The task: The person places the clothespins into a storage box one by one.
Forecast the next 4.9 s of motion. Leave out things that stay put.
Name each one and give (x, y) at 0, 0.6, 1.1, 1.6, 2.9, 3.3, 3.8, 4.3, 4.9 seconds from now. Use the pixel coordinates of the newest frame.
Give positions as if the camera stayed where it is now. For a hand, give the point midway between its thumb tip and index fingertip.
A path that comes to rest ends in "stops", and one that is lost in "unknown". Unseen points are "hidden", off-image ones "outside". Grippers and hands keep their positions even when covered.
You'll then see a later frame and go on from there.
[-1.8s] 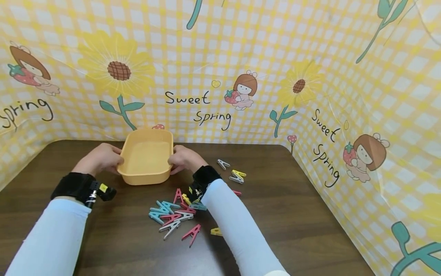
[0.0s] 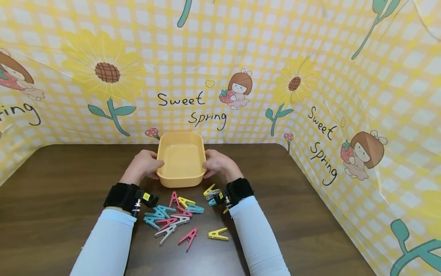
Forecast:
gray clothespin: (219, 165) (219, 165) (219, 165) (218, 164) (218, 159) (212, 147) (185, 151) (178, 154) (169, 151)
right hand: (195, 161) (209, 145) (217, 155) (215, 165) (215, 161) (211, 150) (186, 152) (174, 153) (169, 147)

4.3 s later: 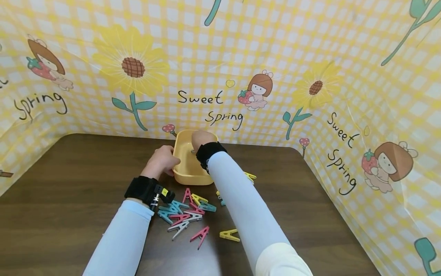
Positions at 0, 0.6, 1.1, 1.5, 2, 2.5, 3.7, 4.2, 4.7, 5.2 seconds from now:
gray clothespin: (194, 151) (185, 148) stops
yellow clothespin: (250, 176) (250, 176) (250, 176) (250, 176) (250, 176) (249, 176) (249, 171) (249, 171) (250, 170) (249, 166)
right hand: (189, 150) (185, 144) (182, 142) (196, 136) (233, 153) (243, 166) (246, 169) (246, 171) (247, 172) (246, 168)

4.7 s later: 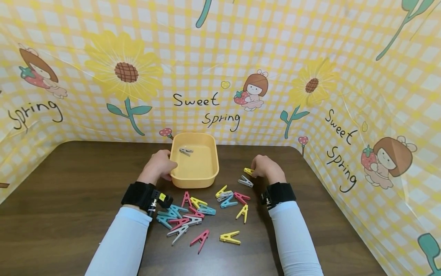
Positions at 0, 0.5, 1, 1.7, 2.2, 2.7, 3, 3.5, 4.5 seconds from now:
yellow clothespin: (249, 171) (248, 167) (226, 154) (192, 148) hidden hidden hidden (184, 156) (184, 156)
right hand: (246, 173) (245, 169) (222, 156) (183, 145) (178, 153) (178, 152) (177, 150) (177, 151) (231, 155)

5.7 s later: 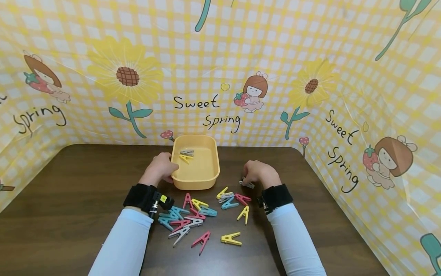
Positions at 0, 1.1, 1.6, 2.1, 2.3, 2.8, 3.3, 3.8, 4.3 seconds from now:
gray clothespin: (246, 183) (242, 180) (240, 177) (235, 167) (223, 161) (193, 162) (190, 163) (188, 163) (185, 163)
right hand: (237, 181) (235, 179) (233, 176) (226, 166) (213, 161) (189, 160) (184, 163) (179, 158) (178, 144)

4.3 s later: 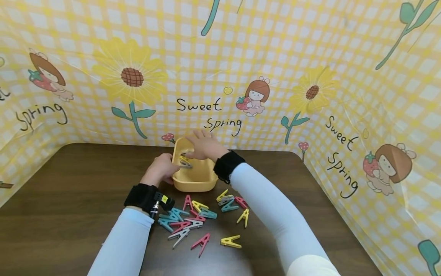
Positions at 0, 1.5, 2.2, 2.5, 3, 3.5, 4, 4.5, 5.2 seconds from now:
yellow clothespin: (222, 196) (222, 196) (220, 197) (220, 196) (222, 194) (226, 191) (229, 184) (207, 159) (189, 168)
right hand: (179, 146) (222, 186) (217, 194) (219, 195) (221, 195) (223, 190) (228, 183) (206, 160) (189, 163)

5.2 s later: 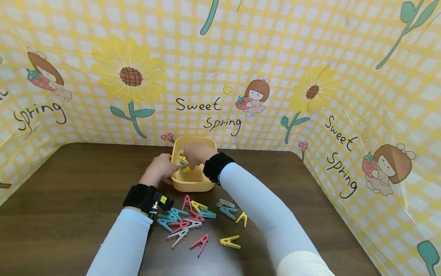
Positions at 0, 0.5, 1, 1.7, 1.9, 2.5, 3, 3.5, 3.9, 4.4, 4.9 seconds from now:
red clothespin: (242, 202) (242, 202) (242, 202) (242, 202) (242, 202) (242, 202) (242, 201) (241, 200) (238, 191) (237, 188) (217, 166)
right hand: (188, 163) (184, 162) (180, 163) (183, 146) (189, 146) (223, 166) (239, 197) (240, 201) (237, 193) (235, 189) (213, 170)

